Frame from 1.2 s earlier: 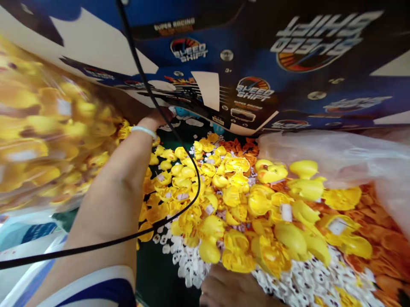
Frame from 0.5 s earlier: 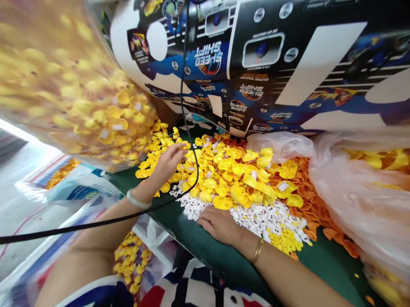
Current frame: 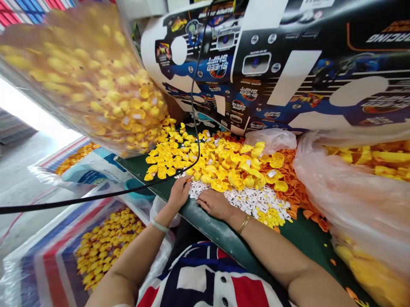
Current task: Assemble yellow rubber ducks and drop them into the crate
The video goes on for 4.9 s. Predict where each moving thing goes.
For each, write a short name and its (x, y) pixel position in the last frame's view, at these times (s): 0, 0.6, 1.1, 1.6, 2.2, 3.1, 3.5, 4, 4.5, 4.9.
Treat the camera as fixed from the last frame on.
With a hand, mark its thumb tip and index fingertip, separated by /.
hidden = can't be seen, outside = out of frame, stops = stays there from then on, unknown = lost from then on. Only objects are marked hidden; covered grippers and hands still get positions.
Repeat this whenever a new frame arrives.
yellow duck shell half: hidden hidden hidden hidden hidden hidden (221, 191) (234, 221) (239, 218) (228, 198)
left hand: (189, 182)/(192, 177) (186, 181)/(187, 175) (205, 198)/(208, 187) (215, 173)/(214, 173) (209, 148)/(211, 147) (203, 161)/(197, 157) (217, 189)/(216, 191) (235, 221)/(238, 206) (233, 224)/(236, 214) (231, 201)/(227, 193)
right hand: (197, 202)/(201, 203) (208, 182)/(207, 189) (216, 221)/(215, 224) (217, 187)/(219, 192) (230, 203)/(230, 209) (227, 212)/(227, 215) (223, 205)/(224, 194) (240, 221)/(242, 229) (265, 222)/(258, 220) (300, 216)/(297, 217)

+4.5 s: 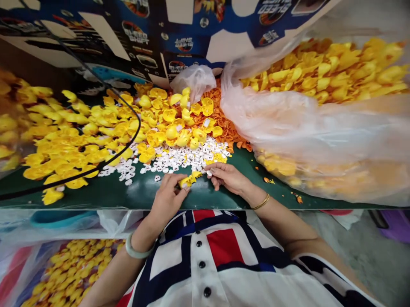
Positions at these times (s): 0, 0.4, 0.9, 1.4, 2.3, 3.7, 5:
yellow duck shell half: (190, 179) (174, 167) hidden hidden hidden hidden (189, 187)
small orange duck beak: hidden hidden (227, 160) (213, 175) (210, 178) (208, 180) hidden
left hand: (187, 187)/(187, 177) (178, 168)/(172, 162) (209, 175)/(213, 166) (215, 179)/(216, 171) (214, 181)/(209, 177) (207, 182)/(207, 180) (191, 180)/(193, 171)
right hand: (210, 171)/(206, 171) (234, 150)/(233, 152) (227, 160)/(230, 166) (221, 172)/(219, 173) (213, 172)/(211, 173) (211, 185)/(211, 174) (197, 181)/(192, 175)

